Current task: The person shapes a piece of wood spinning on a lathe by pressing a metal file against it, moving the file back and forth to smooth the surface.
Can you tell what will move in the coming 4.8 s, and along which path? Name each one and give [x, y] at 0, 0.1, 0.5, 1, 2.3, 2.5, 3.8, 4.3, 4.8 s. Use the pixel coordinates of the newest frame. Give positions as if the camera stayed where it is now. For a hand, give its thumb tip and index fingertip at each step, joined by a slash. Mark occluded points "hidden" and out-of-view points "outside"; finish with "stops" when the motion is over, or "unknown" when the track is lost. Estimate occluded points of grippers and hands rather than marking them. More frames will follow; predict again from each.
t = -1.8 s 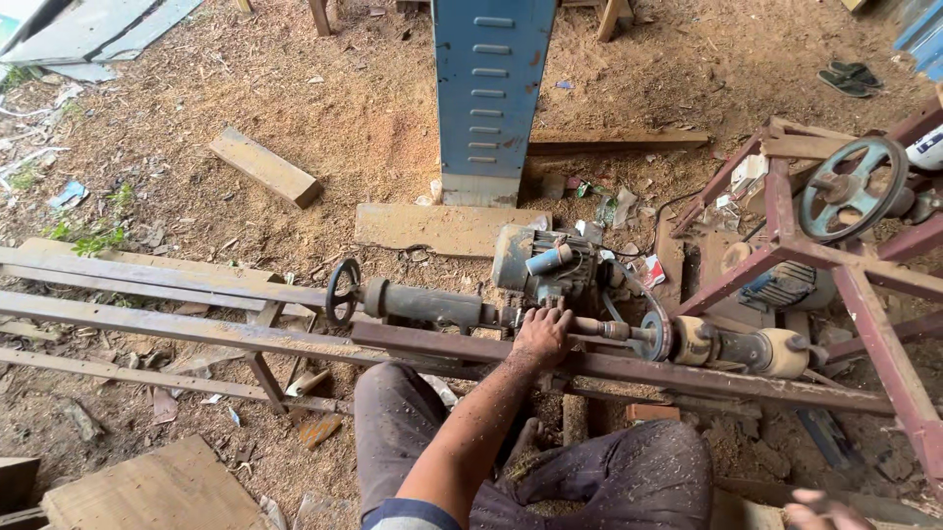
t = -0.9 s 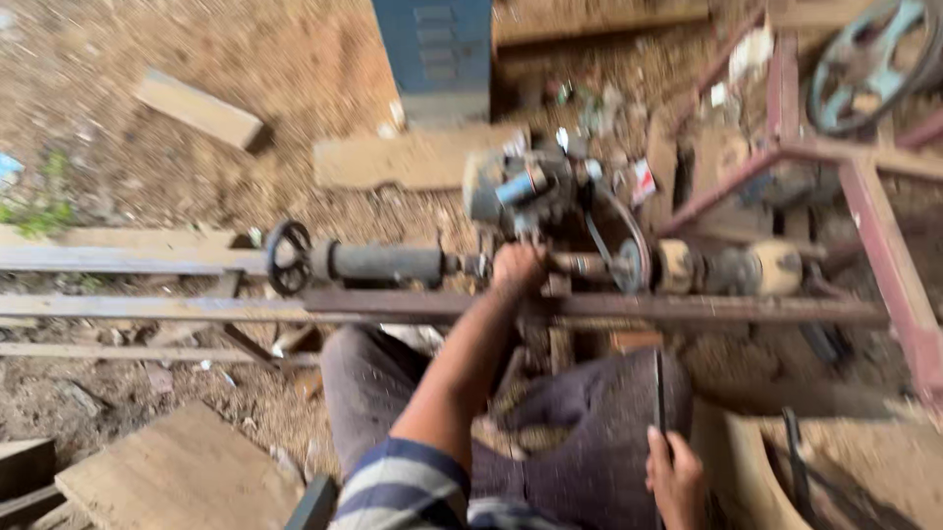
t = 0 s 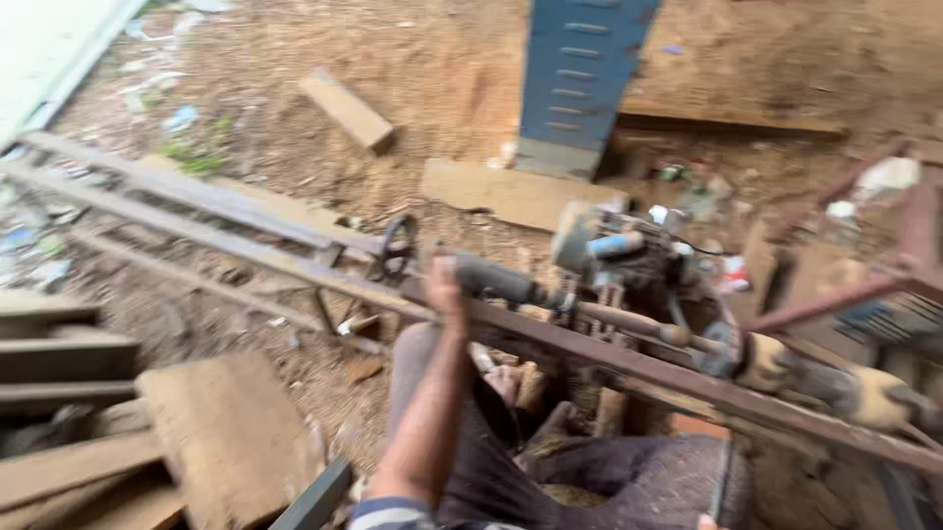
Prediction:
pointed dark metal file: [719, 498] [693, 489] [702, 500] outside outside outside outside outside outside
left hand: [452, 267]/[449, 254] [390, 266]/[397, 255] [592, 318]/[591, 289] [620, 326]/[606, 310] [697, 421]/[693, 375] [716, 434]/[726, 396] [545, 357]/[548, 316] [525, 267]/[509, 263] [521, 269]/[504, 271]
right hand: [666, 470]/[658, 493] [665, 464]/[658, 487] [697, 482]/[686, 504] [693, 513]/[685, 529] [694, 515]/outside [694, 512]/[688, 529] [697, 520]/outside stops

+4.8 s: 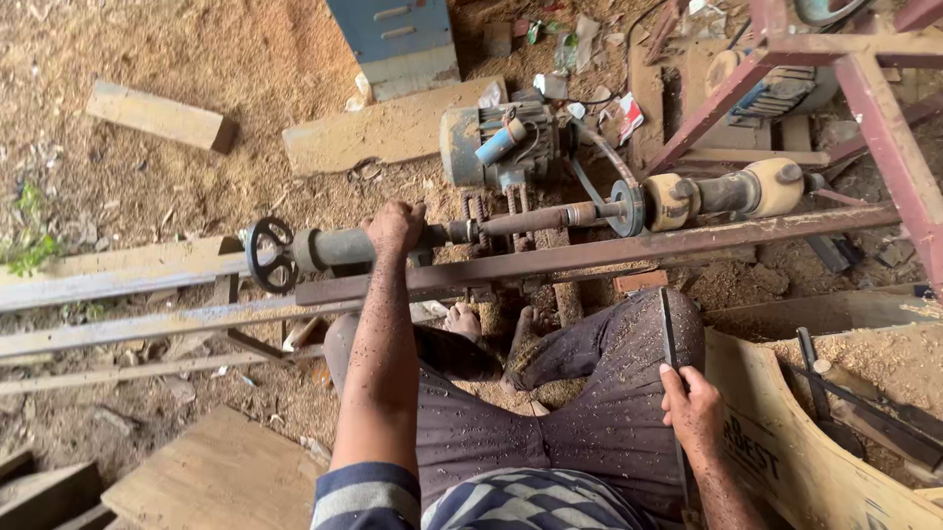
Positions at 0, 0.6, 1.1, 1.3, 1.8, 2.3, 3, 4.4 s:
pointed dark metal file: [676, 390] [675, 387] [674, 388] [674, 387] [694, 360] outside [663, 410] [662, 409]
left hand: [420, 207]/[407, 216] [448, 212]/[445, 201] [495, 234]/[487, 216] [494, 235]/[486, 217] [486, 239]/[477, 219] [488, 210]/[482, 195] [497, 231]/[487, 211] [551, 240]/[535, 235]
right hand: [663, 369]/[662, 383] [662, 365]/[662, 382] [664, 365]/[663, 382] [661, 366]/[664, 389] [700, 346]/[688, 365] outside [651, 390]/[649, 409] [651, 395]/[651, 417]

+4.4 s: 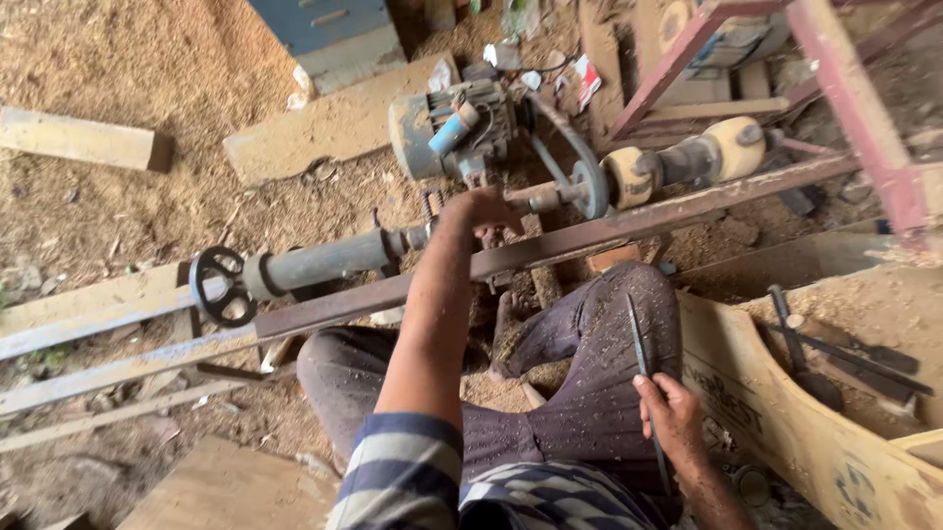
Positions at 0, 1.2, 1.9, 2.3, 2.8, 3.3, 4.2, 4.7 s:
left hand: [521, 232]/[505, 227] [510, 217]/[494, 213] [515, 232]/[501, 223] [503, 203]/[486, 208] [525, 207]/[498, 195] [516, 177]/[496, 191] [520, 164]/[502, 191] [537, 176]/[516, 174]
right hand: [637, 381]/[639, 401] [637, 377]/[638, 396] [639, 384]/[639, 403] [632, 380]/[636, 403] [639, 368]/[641, 386] stops

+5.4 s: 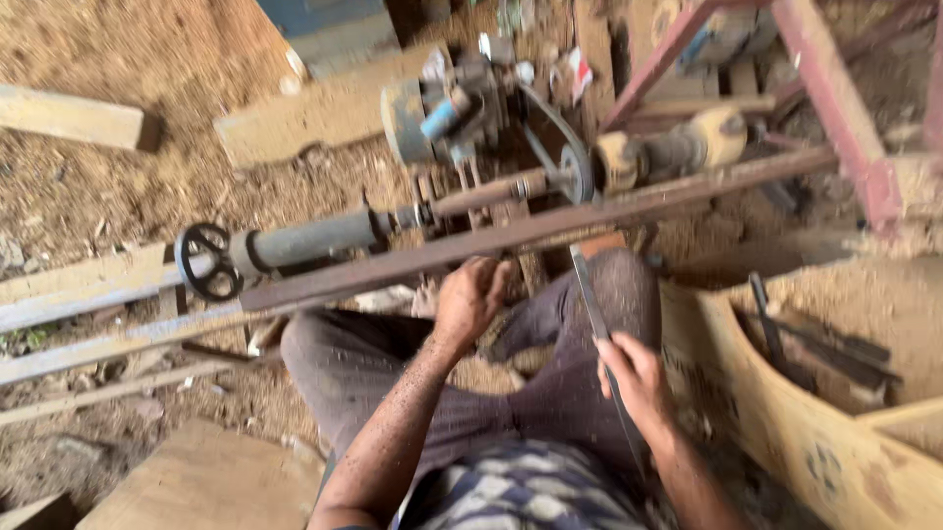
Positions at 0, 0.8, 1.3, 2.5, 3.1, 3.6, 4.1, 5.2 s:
pointed dark metal file: [609, 361] [559, 330] [557, 349] [482, 324] stops
left hand: [505, 260]/[499, 265] [552, 323]/[552, 318] [572, 429]/[580, 396] [464, 284]/[461, 246] [461, 276]/[455, 242] stops
right hand: [602, 347]/[592, 349] [578, 354]/[566, 351] [565, 351]/[551, 339] [478, 319]/[480, 287] [473, 314]/[475, 284] stops

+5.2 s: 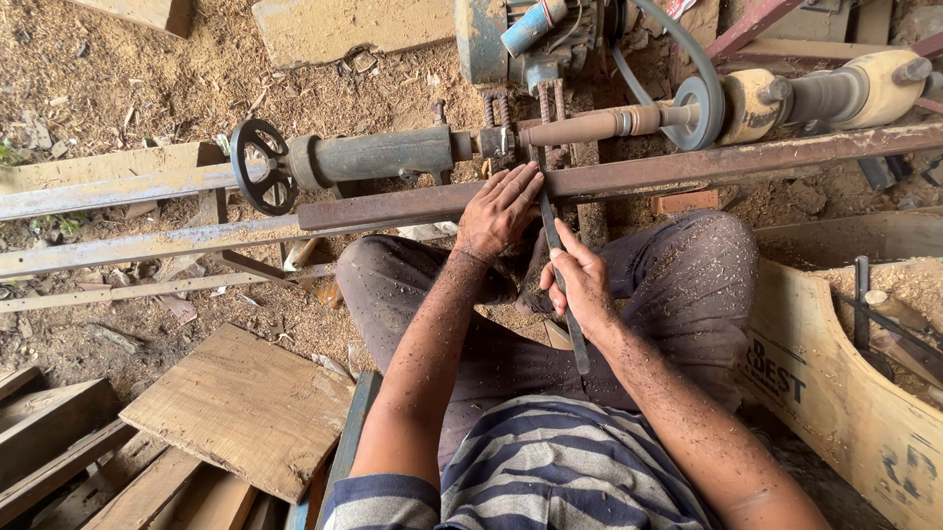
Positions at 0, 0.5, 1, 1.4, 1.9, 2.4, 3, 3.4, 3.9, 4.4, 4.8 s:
pointed dark metal file: [560, 272] [556, 271] [556, 270] [556, 270] [554, 269] [579, 312] [643, 315] [929, 326] [922, 301] [929, 335] [916, 335]
flat steel chisel with angled tip: [896, 330] [896, 330] [896, 330] [896, 330] [896, 330] [896, 330] [896, 330] [896, 330] [896, 330] [886, 325] [878, 321]
left hand: [538, 210]/[539, 171] [535, 210]/[539, 171] [537, 210]/[538, 170] [536, 210]/[538, 171] [535, 211]/[538, 171] [542, 216]/[540, 178] [538, 227]/[533, 219] [525, 277]/[520, 267] [514, 281]/[509, 272] [507, 279]/[501, 273] [507, 281]/[501, 276]
right hand: [556, 254]/[557, 220] [551, 256]/[554, 223] [553, 254]/[555, 220] [552, 256]/[555, 222] [549, 255]/[552, 222] [566, 275]/[563, 237] [627, 313]/[611, 272] [861, 302]/[869, 300] [894, 293]/[890, 290] [847, 296]/[847, 295] [818, 302]/[828, 310]

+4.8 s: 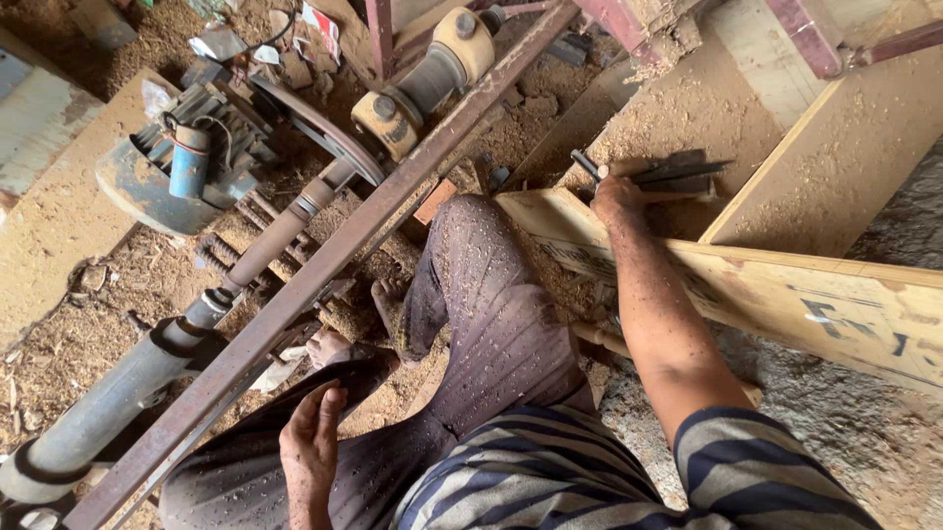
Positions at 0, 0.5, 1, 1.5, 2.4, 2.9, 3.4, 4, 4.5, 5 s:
flat steel chisel with angled tip: [645, 171] [636, 174] [627, 182] [615, 188] [621, 167] [603, 195] [389, 330] [316, 369] [313, 394] [252, 412]
left hand: [330, 393]/[332, 384] [334, 392]/[336, 386] [330, 393]/[332, 385] [327, 392]/[330, 389] [338, 382]/[339, 378] [408, 327]/[408, 316] [387, 299]/[400, 275] [303, 349]/[289, 338] [296, 348]/[264, 319] [253, 362]/[236, 331]
right hand: [608, 181]/[621, 179] [608, 175]/[603, 170] [589, 180]/[589, 179] [584, 178]/[577, 167] [606, 169]/[598, 159] [548, 289]/[544, 279] [490, 429]/[479, 386] [387, 380]/[370, 353] [353, 413]/[344, 389] [283, 446]/[283, 436]

